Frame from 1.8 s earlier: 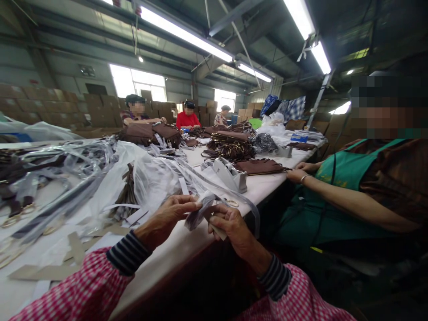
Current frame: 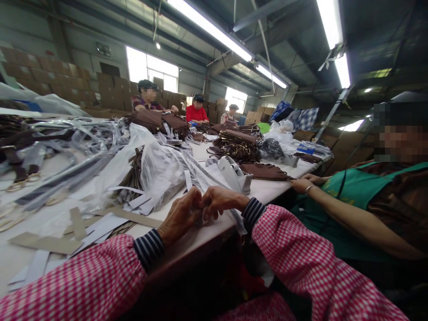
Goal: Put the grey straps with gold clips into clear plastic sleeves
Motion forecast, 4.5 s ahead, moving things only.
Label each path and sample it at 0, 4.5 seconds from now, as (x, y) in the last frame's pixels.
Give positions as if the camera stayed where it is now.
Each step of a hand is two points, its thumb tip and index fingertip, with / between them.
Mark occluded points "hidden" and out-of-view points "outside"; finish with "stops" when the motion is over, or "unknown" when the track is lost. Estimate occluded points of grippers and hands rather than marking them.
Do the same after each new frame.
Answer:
right hand: (205, 221)/(204, 217) (252, 177)/(251, 183)

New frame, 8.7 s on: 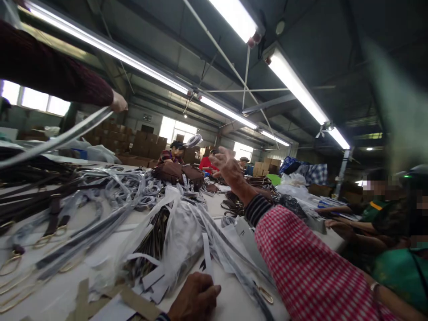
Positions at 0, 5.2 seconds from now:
long grey strap in clear sleeve: (231, 254) outside
right hand: (210, 162)/(208, 160) outside

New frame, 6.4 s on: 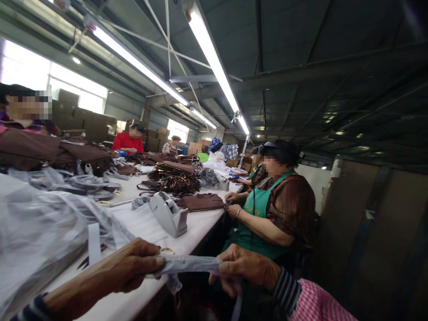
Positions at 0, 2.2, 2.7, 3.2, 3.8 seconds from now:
long grey strap in clear sleeve: (191, 265) hidden (204, 237) (185, 236) (193, 235)

